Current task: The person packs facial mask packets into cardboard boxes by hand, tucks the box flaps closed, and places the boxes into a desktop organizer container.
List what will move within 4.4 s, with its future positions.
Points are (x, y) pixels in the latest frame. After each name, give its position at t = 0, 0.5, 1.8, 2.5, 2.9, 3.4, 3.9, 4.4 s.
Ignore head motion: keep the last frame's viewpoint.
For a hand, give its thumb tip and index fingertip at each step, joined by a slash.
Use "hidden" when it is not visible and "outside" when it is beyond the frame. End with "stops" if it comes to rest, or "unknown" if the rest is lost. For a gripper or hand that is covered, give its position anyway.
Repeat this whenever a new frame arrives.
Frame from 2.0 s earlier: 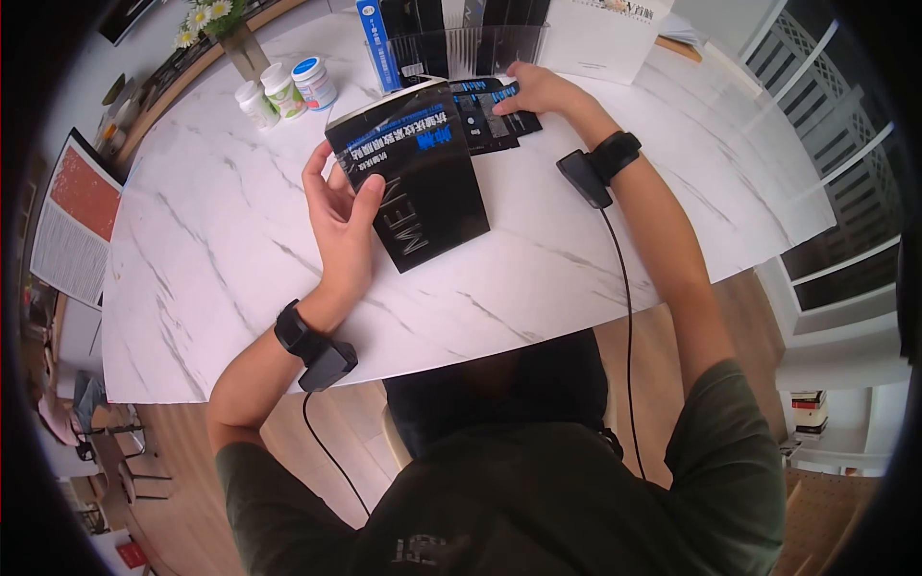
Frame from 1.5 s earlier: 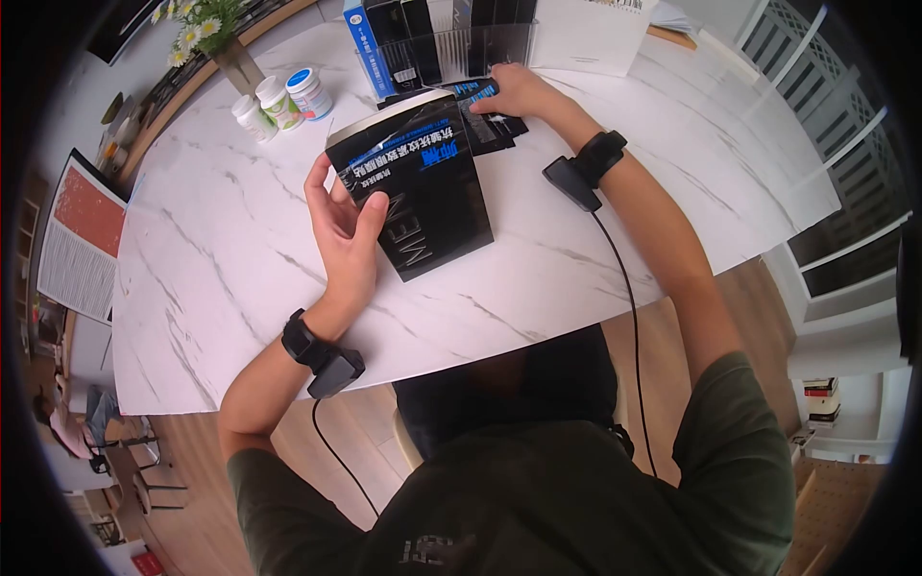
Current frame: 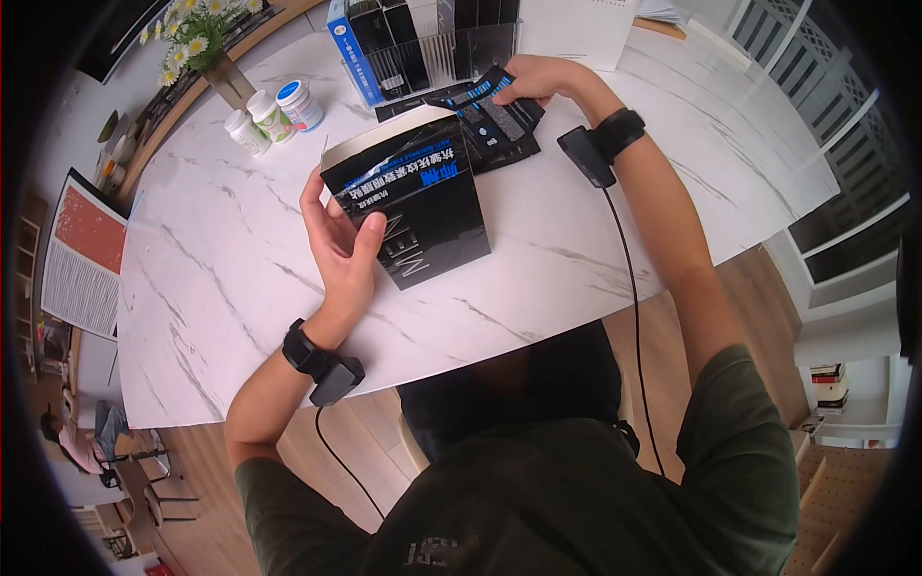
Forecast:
black face mask packet: (481, 122) (485, 122) (467, 99) (468, 101) (467, 103) (476, 110) (480, 106) (465, 25)
right hand: (495, 101)/(506, 97) (497, 103)/(508, 102) (475, 110)/(504, 89) (473, 108)/(477, 80) (459, 136)/(461, 89) (474, 132)/(487, 87) (485, 110)/(494, 82) outside

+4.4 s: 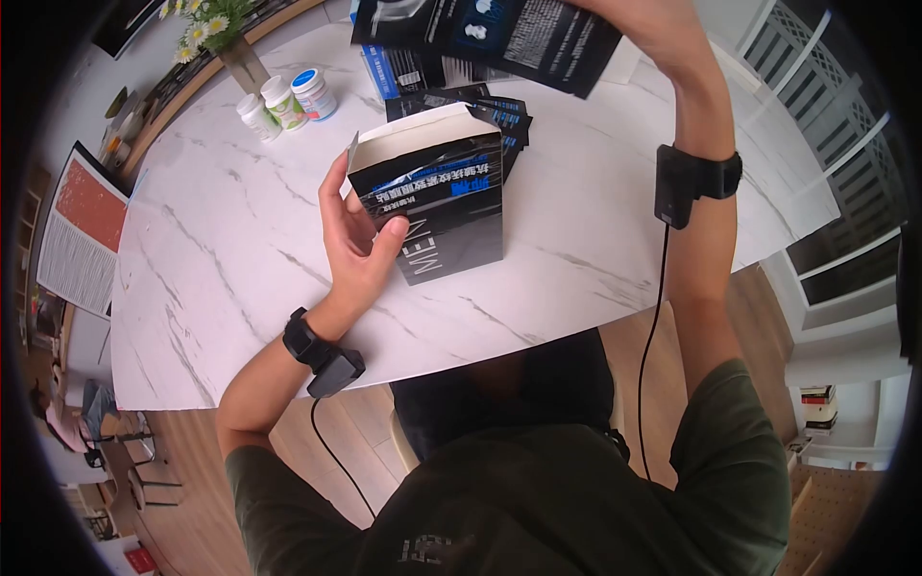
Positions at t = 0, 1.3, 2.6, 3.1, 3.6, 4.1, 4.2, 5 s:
black MEN face mask box: (434, 197) (438, 200) (442, 204) (444, 208) stops
black face mask packet: (490, 29) (464, 59) (449, 75) (444, 47) (438, 62) (420, 113) (421, 104) (440, 147)
left hand: (402, 217)/(343, 149) (406, 223)/(347, 149) (410, 225)/(345, 153) (413, 226)/(347, 150) (413, 229)/(349, 154) stops
right hand: outside outside (471, 16)/outside outside (453, 0)/outside (451, 152)/(451, 109) (452, 157)/(451, 112) (464, 104)/(435, 67)

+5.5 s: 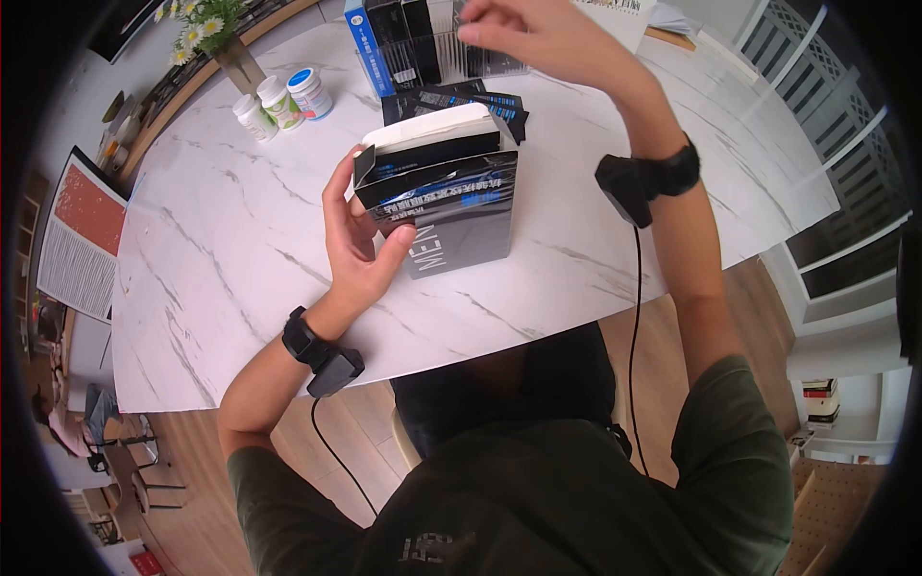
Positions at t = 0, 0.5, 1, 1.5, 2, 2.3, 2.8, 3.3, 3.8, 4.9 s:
black face mask packet: (483, 101) (467, 95) (465, 94) (454, 94) (459, 95) (453, 95) (453, 94) (475, 88) (482, 95) (502, 119)
right hand: (467, 48)/(473, 25) (477, 127)/(498, 82) (481, 127)/(501, 91) (473, 141)/(489, 93) (479, 123)/(496, 89) (477, 138)/(495, 98) (483, 133)/(501, 92) (498, 72)/(500, 62) (503, 74)/(503, 61) (539, 110)/(548, 94)

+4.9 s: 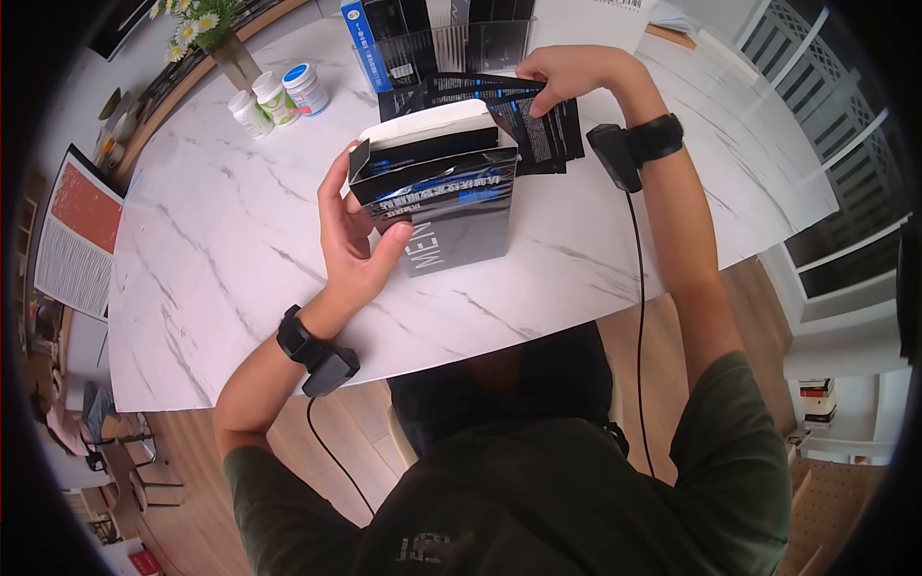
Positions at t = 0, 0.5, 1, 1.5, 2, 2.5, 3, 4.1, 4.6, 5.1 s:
black face mask packet: (500, 115) (502, 57) (521, 20) (464, 27) (458, 40) (485, 55) (533, 24) (439, 75) (464, 121) hidden
left hand: (408, 225)/(345, 147) (409, 228)/(347, 148) (411, 227)/(345, 147) (411, 228)/(346, 147) (410, 225)/(348, 144) (408, 228)/(350, 149) (419, 247)/(364, 157) (422, 228)/(364, 144) (405, 227)/(348, 158) unknown
right hand: (538, 107)/(546, 90) (513, 25)/(519, 3) outside outside outside outside outside (460, 34)/outside (457, 20)/outside unknown

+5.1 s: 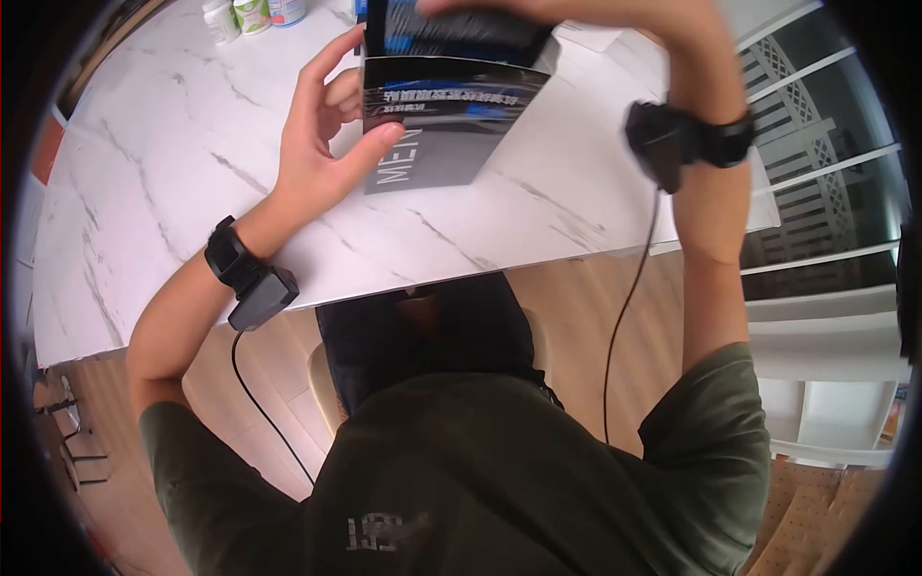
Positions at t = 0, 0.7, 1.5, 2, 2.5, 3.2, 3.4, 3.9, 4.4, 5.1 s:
black MEN face mask box: (404, 102) (379, 93) (667, 176) hidden hidden (637, 170) (687, 182) (574, 78) (453, 37) (445, 48)
black face mask packet: hidden hidden hidden hidden hidden hidden hidden (570, 22) (452, 2) (439, 18)
pair of black face mask packets: hidden hidden (507, 261) (492, 261) (489, 255) (530, 284) (598, 298) (730, 251) outside outside

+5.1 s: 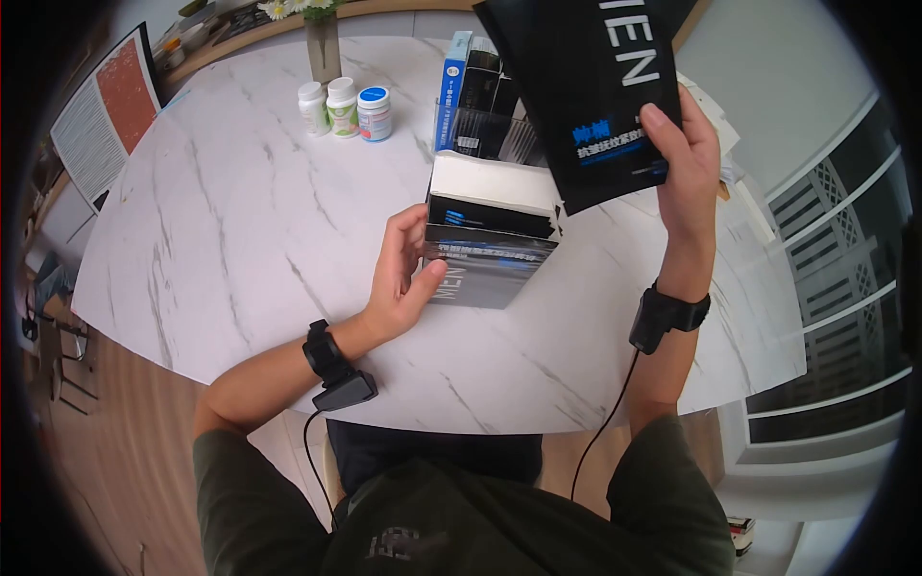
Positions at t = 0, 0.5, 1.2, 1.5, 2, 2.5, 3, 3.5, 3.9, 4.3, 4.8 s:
pair of black face mask packets: (594, 89) (545, 88) (458, 112) (459, 115) (469, 127) (488, 134) (505, 130) (487, 139) (483, 134) (473, 133) (469, 136)
right hand: (649, 106)/(632, 80) (601, 101)/(586, 81) (520, 145)/(508, 123) (518, 153)/(506, 136) (527, 170)/(516, 148) (536, 192)/(529, 174) (546, 195)/(539, 178) (543, 191)/(537, 180) (542, 200)/(542, 196) (544, 200)/(548, 204) (541, 196)/(548, 206)

